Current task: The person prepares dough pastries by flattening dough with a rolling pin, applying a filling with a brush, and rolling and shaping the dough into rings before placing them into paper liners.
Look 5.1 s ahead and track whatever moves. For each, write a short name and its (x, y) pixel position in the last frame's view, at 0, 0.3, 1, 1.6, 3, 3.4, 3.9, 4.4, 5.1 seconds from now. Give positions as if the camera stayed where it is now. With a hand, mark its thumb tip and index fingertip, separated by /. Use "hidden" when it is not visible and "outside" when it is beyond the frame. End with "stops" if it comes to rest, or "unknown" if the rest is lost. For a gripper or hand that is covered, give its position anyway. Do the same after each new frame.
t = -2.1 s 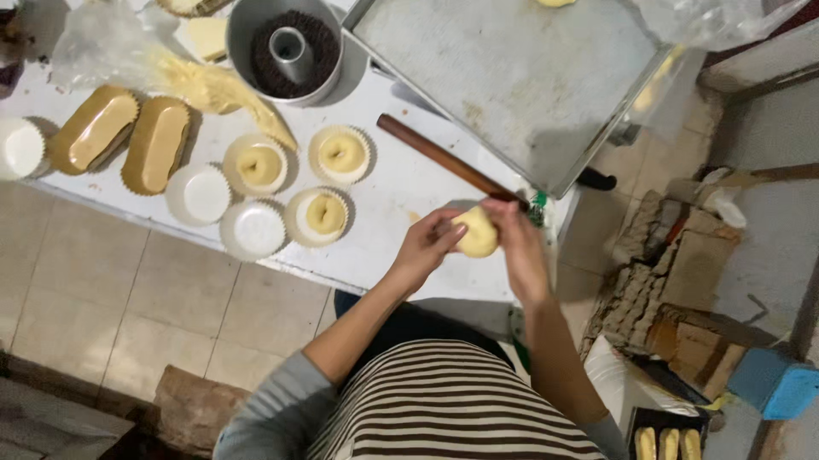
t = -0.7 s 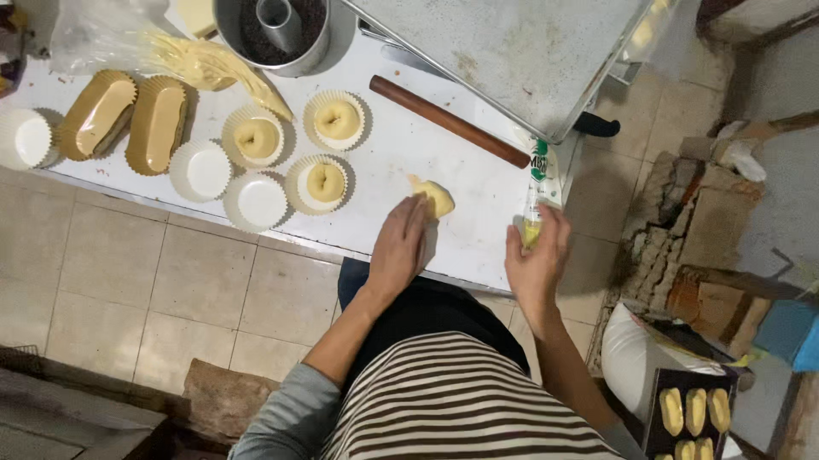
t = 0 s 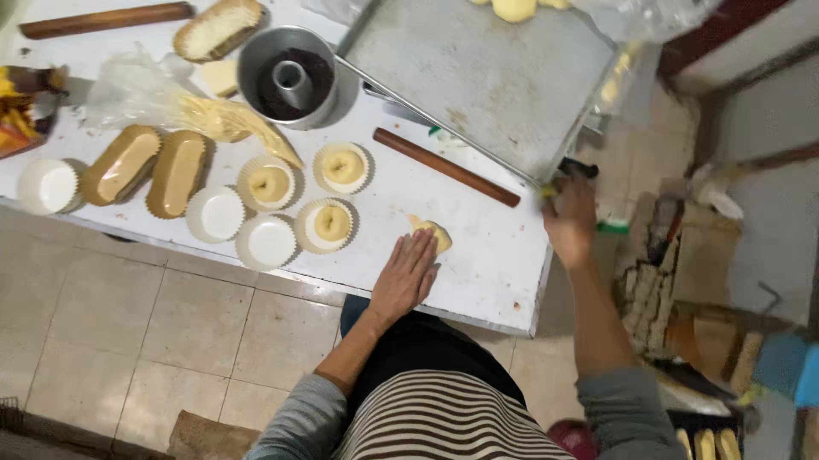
wooden rolling pin: (447, 167) (447, 167) (447, 167) (452, 220) (451, 227) (451, 266) (449, 256) (444, 276) (456, 213)
white and green filling pouch: (548, 192) (528, 185) stops
left hand: (434, 270)/(438, 240) (416, 255)/(407, 230) (449, 272)/(444, 240) (423, 261)/(425, 220) (425, 226)/(408, 190) (418, 263)/(402, 228) (417, 247)/(402, 220) (419, 276)/(396, 239) (423, 189)/(408, 160)
right hand: (550, 203)/(559, 187) (485, 241)/(486, 231) (483, 222)/(487, 206) (459, 231)/(460, 217) (459, 234)/(461, 213) (450, 271)/(462, 240) (459, 257)/(460, 240) (446, 285)/(460, 253) (459, 196)/(460, 183)

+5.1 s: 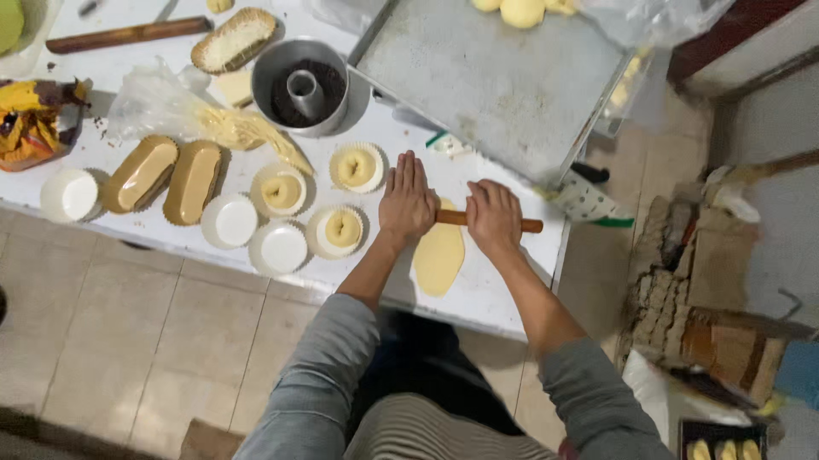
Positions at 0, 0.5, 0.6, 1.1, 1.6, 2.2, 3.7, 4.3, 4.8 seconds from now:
piece of yellow dough: (439, 249) (439, 249) (439, 249) (439, 249) (439, 249) (439, 249) (441, 255) (444, 257) (460, 240)
wooden rolling pin: (466, 218) (471, 204) (469, 199) (469, 235) (462, 274) (502, 244) (497, 187) stops
left hand: (433, 194)/(418, 166) (437, 197)/(421, 170) (437, 186)/(422, 160) (433, 227)/(424, 203) (434, 265)/(412, 232) (407, 292)/(397, 268) (426, 247)/(421, 245) (428, 271)/(423, 262) (451, 278)/(452, 256)
right hand: (469, 202)/(470, 189) (464, 217)/(468, 188) (463, 206)/(467, 176) (473, 235)/(479, 208) (460, 275)/(470, 244) (511, 277)/(511, 265) (431, 220)/(420, 213) (433, 218)/(430, 222) (474, 231)/(470, 233)

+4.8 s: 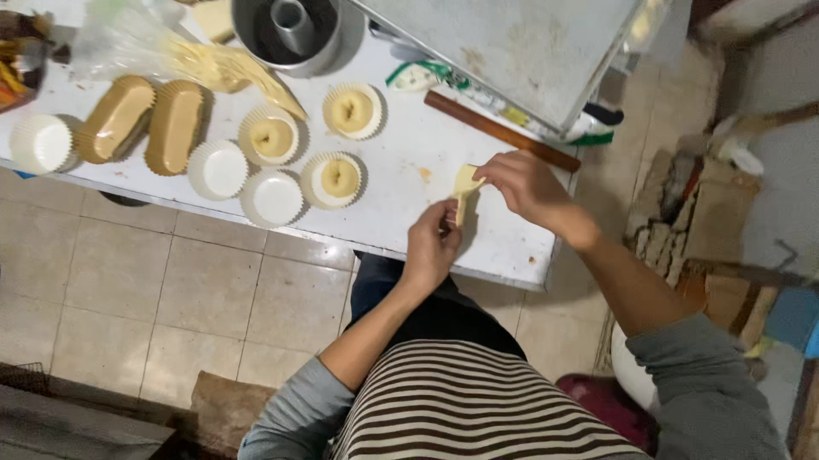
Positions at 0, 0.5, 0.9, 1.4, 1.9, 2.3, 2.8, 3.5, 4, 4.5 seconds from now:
piece of yellow dough: (466, 188) (482, 204) (487, 207) (472, 211) (463, 231) (469, 165) (459, 191) (459, 191) (454, 189) (457, 195)
left hand: (457, 228)/(457, 205) (459, 227)/(468, 199) (439, 203)/(453, 183) (464, 217)/(469, 197) (437, 220)/(440, 213) (428, 188)/(432, 182) (431, 249)/(421, 225) (455, 256)/(458, 233) (442, 170)/(437, 166) (441, 168)/(441, 160)
right hand: (481, 178)/(477, 180) (512, 193)/(503, 187) (531, 206)/(521, 188) (513, 213)/(512, 206) (504, 241)/(502, 232) (508, 201)/(510, 195) (476, 261)/(486, 235) (459, 251)/(456, 227) (461, 173)/(470, 162) (492, 154)/(489, 154)

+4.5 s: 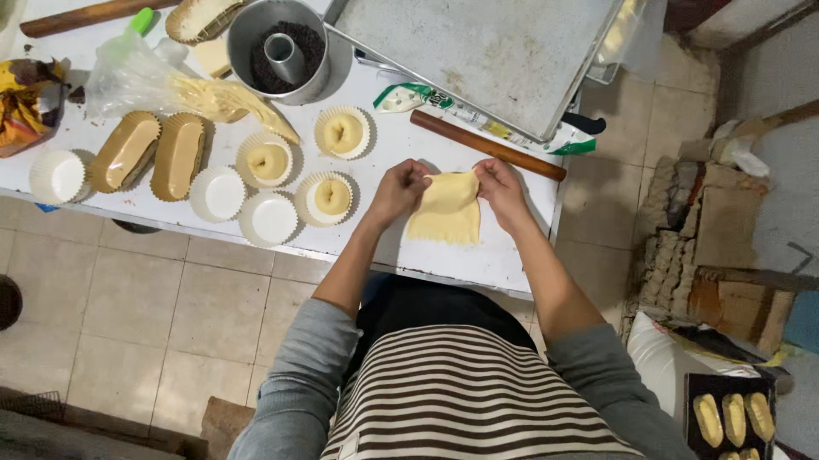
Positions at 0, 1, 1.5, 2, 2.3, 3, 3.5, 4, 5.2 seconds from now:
white and green filling pouch: (485, 123) (485, 123) (485, 123) (485, 123) (485, 123) (537, 137) (615, 182) (623, 208) (430, 156)
left hand: (430, 183)/(429, 175) (445, 197)/(447, 166) (430, 221)/(426, 193) (420, 220)/(418, 190) (421, 236)/(412, 200) (406, 226)/(399, 193) (414, 230)/(416, 201) (584, 190)/(587, 214) (424, 190)/(409, 162)
right hand: (478, 167)/(475, 168) (464, 191)/(459, 170) (468, 217)/(475, 195) (469, 209)/(470, 179) (503, 192)/(502, 176) (631, 143)/(621, 145) (703, 233)/(686, 213) (724, 255)/(699, 236) (533, 174)/(529, 166)

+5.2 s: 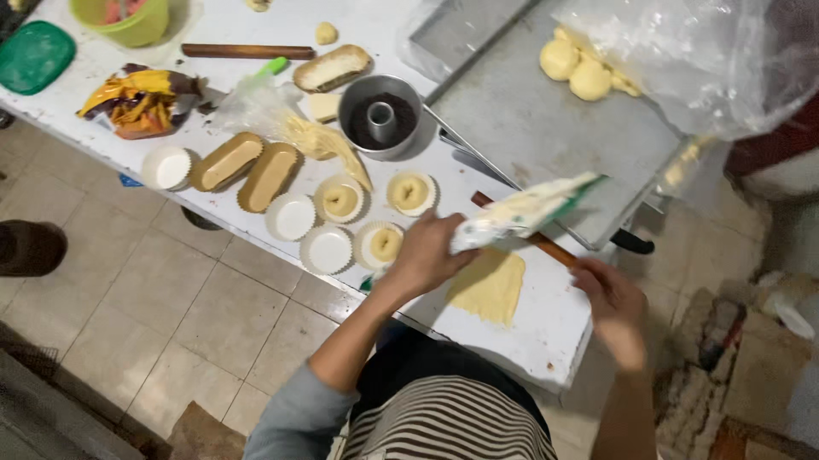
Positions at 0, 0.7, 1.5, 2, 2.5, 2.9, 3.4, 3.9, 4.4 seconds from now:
wooden rolling pin: (534, 238) (534, 232) (505, 215) stops
white and green filling pouch: (486, 229) (409, 243) (423, 250) (452, 265) (435, 262) (427, 274) (430, 274) (427, 278) (420, 310)
left hand: (478, 258)/(470, 230) (401, 277)/(393, 236) (417, 285)/(410, 245) (473, 268)/(467, 255) (437, 284)/(438, 267) (426, 294)/(422, 279) (428, 294)/(421, 274) (427, 303)/(424, 282) (420, 339)/(410, 308)
right hand: (580, 271)/(577, 262) (573, 264)/(586, 249) (583, 273)/(584, 258) (580, 274)/(568, 237) (578, 276)/(556, 234) (564, 284)/(543, 227) (578, 263)/(569, 235) (603, 296)/(601, 286) (594, 296)/(601, 299)

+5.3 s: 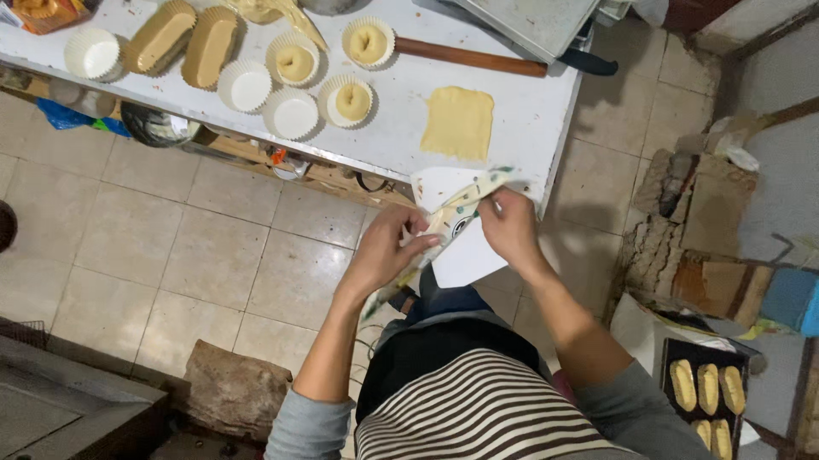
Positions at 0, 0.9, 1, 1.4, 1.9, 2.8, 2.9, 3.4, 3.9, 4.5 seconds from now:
white and green filling pouch: (438, 234) (529, 205) (521, 200) (547, 152) (548, 152) (541, 183) (538, 182) (533, 187) (535, 181) (533, 179)
white plastic dough scraper: (463, 230) (605, 188) (664, 163) (572, 139) (572, 137) (562, 158) (563, 152) (544, 182) (549, 158) (555, 148)
left hand: (440, 242)/(423, 230) (535, 205)/(514, 200) (526, 188)/(502, 180) (552, 171)/(527, 149) (559, 186)/(525, 159) (535, 199)/(524, 195) (532, 200)/(519, 195) (524, 200)/(516, 199) (529, 200)/(523, 202) (532, 204)/(525, 204)
right hand: (480, 199)/(475, 209) (609, 174)/(619, 167) (664, 166)/(707, 134) (607, 151)/(586, 142) (573, 154)/(553, 141) (562, 165)/(557, 158) (564, 161)/(558, 154) (559, 194)/(556, 193) (552, 166)/(553, 165) (551, 158)/(556, 154)

